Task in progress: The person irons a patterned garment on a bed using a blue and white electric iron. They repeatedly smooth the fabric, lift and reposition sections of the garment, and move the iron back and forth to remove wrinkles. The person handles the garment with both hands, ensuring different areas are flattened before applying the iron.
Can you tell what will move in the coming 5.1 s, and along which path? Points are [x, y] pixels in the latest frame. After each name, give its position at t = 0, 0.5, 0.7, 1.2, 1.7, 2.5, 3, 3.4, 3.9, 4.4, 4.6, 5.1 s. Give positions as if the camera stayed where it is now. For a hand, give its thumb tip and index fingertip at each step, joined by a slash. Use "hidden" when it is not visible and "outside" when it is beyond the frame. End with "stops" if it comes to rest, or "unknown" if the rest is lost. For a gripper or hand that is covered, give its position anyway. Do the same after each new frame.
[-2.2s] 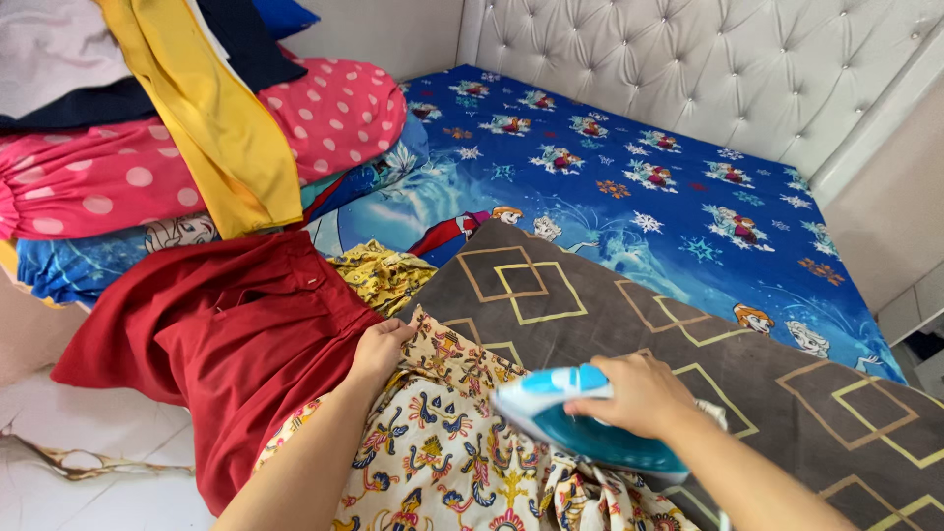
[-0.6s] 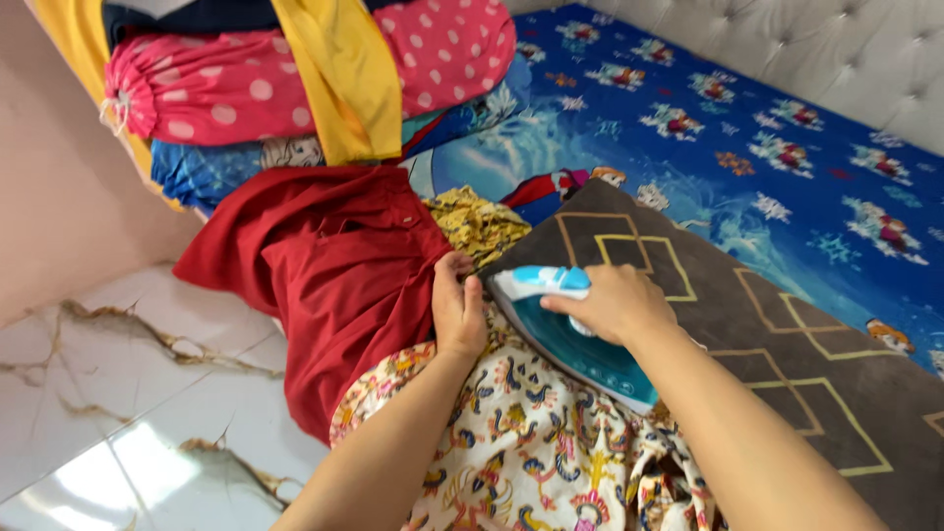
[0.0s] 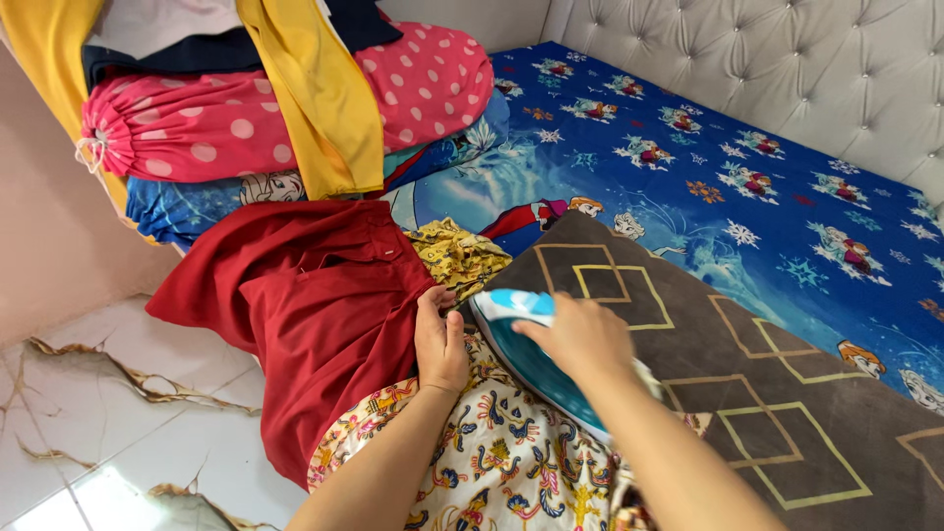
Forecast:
blue and white electric iron: [538, 358] [551, 362] [550, 352] [617, 399] [829, 523] [751, 476] [571, 382] [689, 415] [868, 416] [881, 429] [880, 434] [872, 408]
cream patterned shirt: [494, 450] [494, 438] [500, 450] [526, 465] [565, 468] [550, 473] [513, 463] [541, 473] [572, 483] [558, 475] [571, 473] [582, 486]
left hand: [457, 308]/[442, 288] [458, 307]/[445, 287] [456, 307]/[444, 289] [464, 310]/[456, 293] [500, 325]/[487, 313] [498, 329]/[492, 322] [454, 306]/[449, 287] [509, 320]/[494, 301] [616, 409]/[620, 374] [619, 414]/[630, 395] [629, 411]/[634, 412] [658, 410]/[662, 408]
right hand: [512, 331]/[555, 318] [519, 332]/[562, 316] [515, 321]/[555, 310] [565, 370]/[592, 353] [771, 491]/[779, 467] [710, 448]/[726, 434] [537, 353]/[571, 322] [666, 382]/[688, 368] [870, 447]/[903, 436] [876, 463]/[895, 438] [870, 461]/[875, 434] [872, 437]/[896, 404]

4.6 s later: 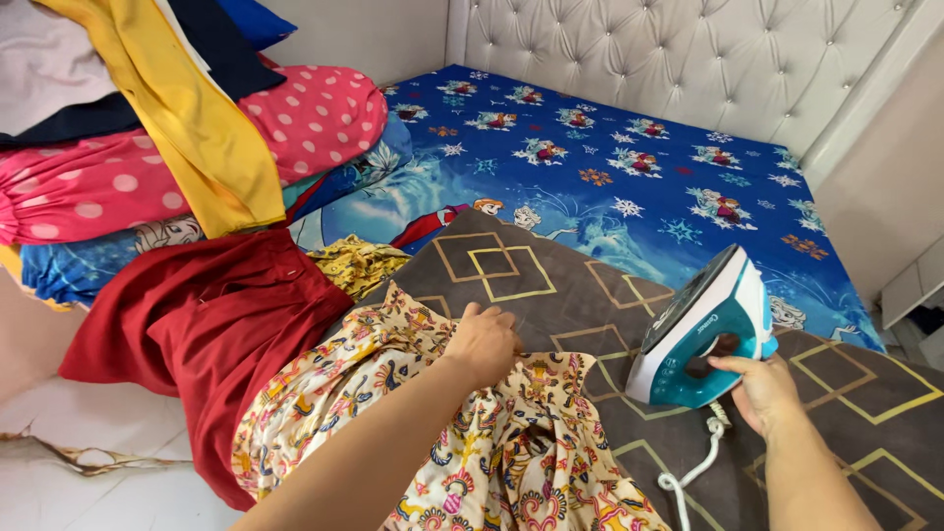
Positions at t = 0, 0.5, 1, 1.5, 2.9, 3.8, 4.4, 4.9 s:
blue and white electric iron: [708, 333] [693, 316] [697, 328] [686, 326] [687, 455] stops
cream patterned shirt: [465, 420] [468, 427] [466, 435] [475, 438] [426, 442] [403, 368] [397, 392] [394, 402]
left hand: [507, 356]/[516, 358] [524, 349]/[531, 348] [525, 361]/[513, 352] [538, 354]/[525, 357] [445, 378]/[473, 323] [398, 231]/[412, 186] [387, 284]/[410, 241] [369, 287]/[393, 262]
right hand: [715, 360]/[719, 337] [709, 339]/[725, 308] [708, 347]/[726, 324] [702, 337]/[737, 318] [486, 341]/[501, 346] [583, 330]/[576, 308] [570, 344]/[555, 327] [541, 355]/[508, 383]

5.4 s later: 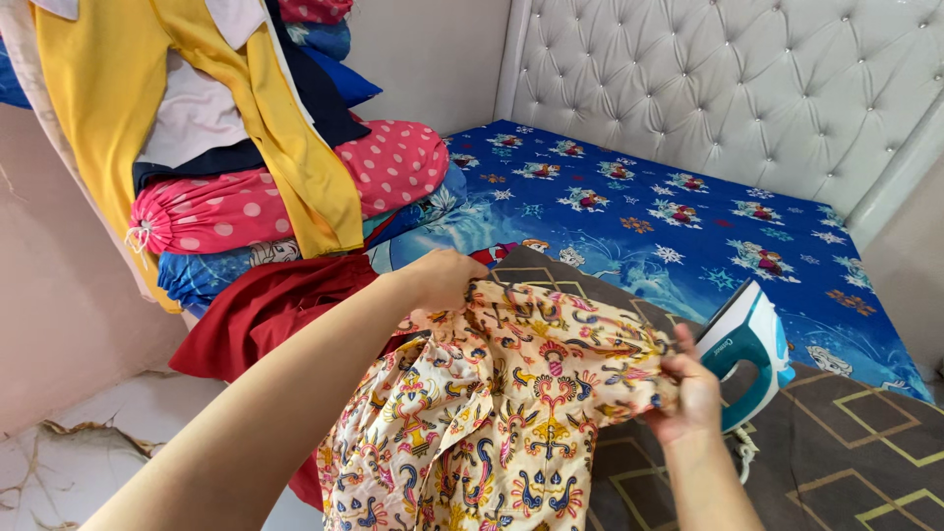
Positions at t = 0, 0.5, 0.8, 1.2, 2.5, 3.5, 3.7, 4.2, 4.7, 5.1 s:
cream patterned shirt: [479, 406] [487, 405] [489, 396] [490, 381] [505, 342] [489, 390] [486, 398] [450, 383] stops
left hand: [458, 303]/[484, 280] [487, 290]/[510, 269] [487, 285]/[501, 262] [467, 250]/[481, 233] [451, 205]/[464, 187] [460, 300]/[470, 290] [481, 312]/[490, 297] [570, 412]/[584, 412] [594, 421]/[594, 413] [631, 428]/[621, 424]
right hand: [660, 361]/[667, 328] [734, 357]/[735, 335] [723, 345]/[729, 331] [747, 300]/[751, 296] [791, 292]/[783, 271] [631, 412]/[629, 410] [642, 431]/[633, 419] [624, 442]/[610, 424] [642, 460]/[647, 458] [620, 475]/[633, 485]

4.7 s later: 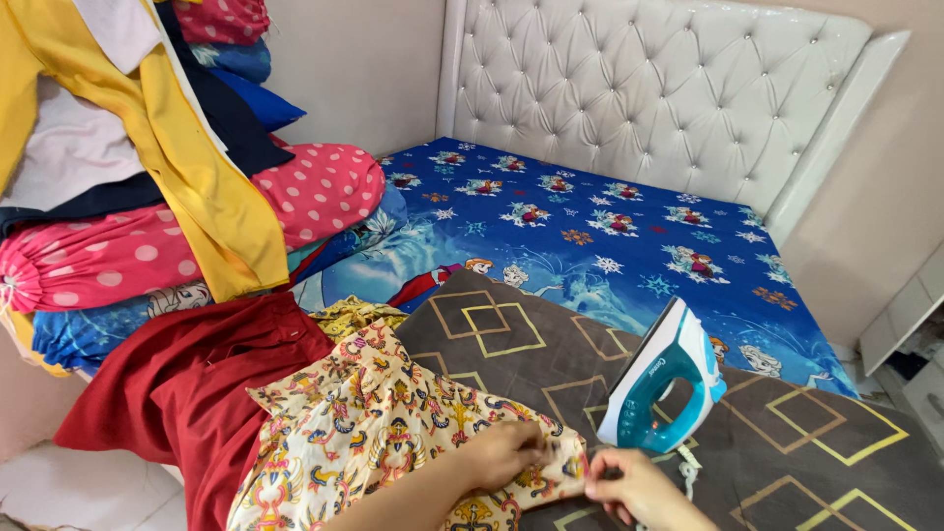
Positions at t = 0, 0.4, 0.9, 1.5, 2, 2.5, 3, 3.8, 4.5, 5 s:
cream patterned shirt: [391, 435] [390, 434] [384, 433] [386, 430] [381, 436] [372, 462] [375, 462] [386, 481] stops
left hand: [535, 460]/[536, 451] [573, 466]/[566, 459] [593, 481]/[582, 431] [587, 475]/[576, 451] [584, 464]/[584, 455] [592, 477]/[580, 450] [582, 454]/[576, 439] [603, 453]/[584, 427] [597, 467]/[591, 454] [602, 470]/[592, 459]
right hand: [589, 495]/[595, 492] [571, 509]/[586, 518] [573, 521]/[587, 523] [579, 522]/[587, 521] [576, 523]/[586, 524] [573, 514]/[585, 526] [578, 514]/outside [601, 516]/[608, 499] [598, 522]/[589, 525] [602, 523]/[589, 524]

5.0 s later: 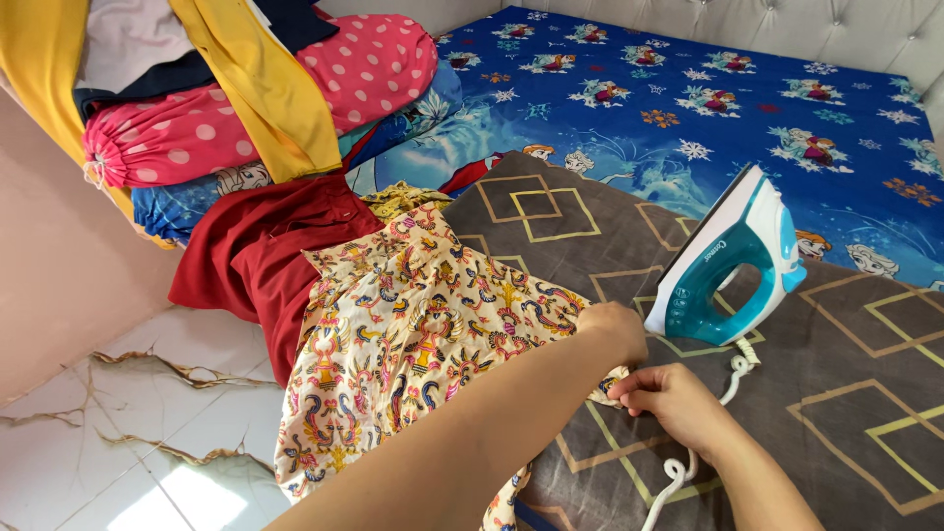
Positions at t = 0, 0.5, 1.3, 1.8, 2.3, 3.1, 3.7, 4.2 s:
blue and white electric iron: [730, 265] [730, 265] [722, 263] [579, 278] [631, 352] [518, 376] [577, 336] [542, 319]
cream patterned shirt: [413, 347] [417, 348] [459, 357] [450, 347] [445, 354] [449, 345] [448, 347] [443, 336]
left hand: [631, 352]/[624, 343] [642, 341]/[638, 334] [496, 284]/[495, 273] [473, 256]/[471, 247] [458, 266]/[460, 246] [453, 276]/[452, 260] [456, 273]/[455, 259] [446, 261]/[445, 254]
right hand: [625, 399]/[612, 399] [635, 399]/[619, 395] [729, 297]/[769, 285] [574, 259]/[608, 259] [628, 324]/[668, 330] [583, 409]/[590, 390] [570, 310]/[604, 320] [540, 295]/[576, 310]

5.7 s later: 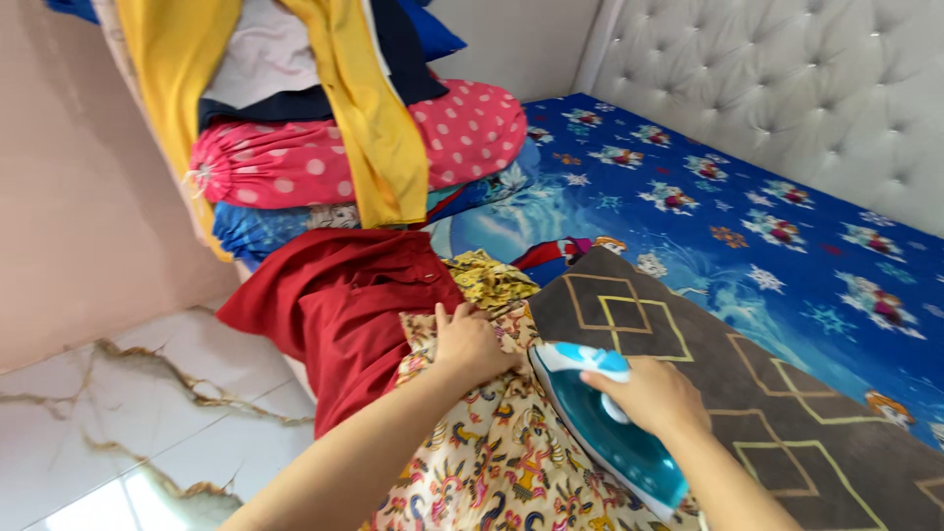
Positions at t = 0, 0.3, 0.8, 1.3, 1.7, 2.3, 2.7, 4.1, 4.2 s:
blue and white electric iron: [605, 425] [637, 450] [675, 527] [686, 514] [677, 491] [595, 443] [576, 436] [617, 469] [614, 454]
cream patterned shirt: [501, 442] [494, 458] [506, 446] [513, 426] [494, 429] [492, 437] [483, 438] [492, 461] [490, 460]
left hand: [524, 364]/[485, 338] [530, 371]/[498, 337] [522, 387]/[503, 369] [512, 364]/[500, 366] [510, 373]/[487, 371] [495, 373]/[489, 362] [519, 344]/[496, 346] [506, 323]/[495, 342] [517, 339]/[499, 346]
right hand: [587, 377]/[621, 397] [614, 398]/[647, 411] [680, 521]/[701, 504] [693, 518]/[699, 502] [660, 468]/[668, 452] [576, 435]/[595, 414] [560, 430]/[593, 408] [598, 451]/[613, 438] [597, 445]/[620, 423]

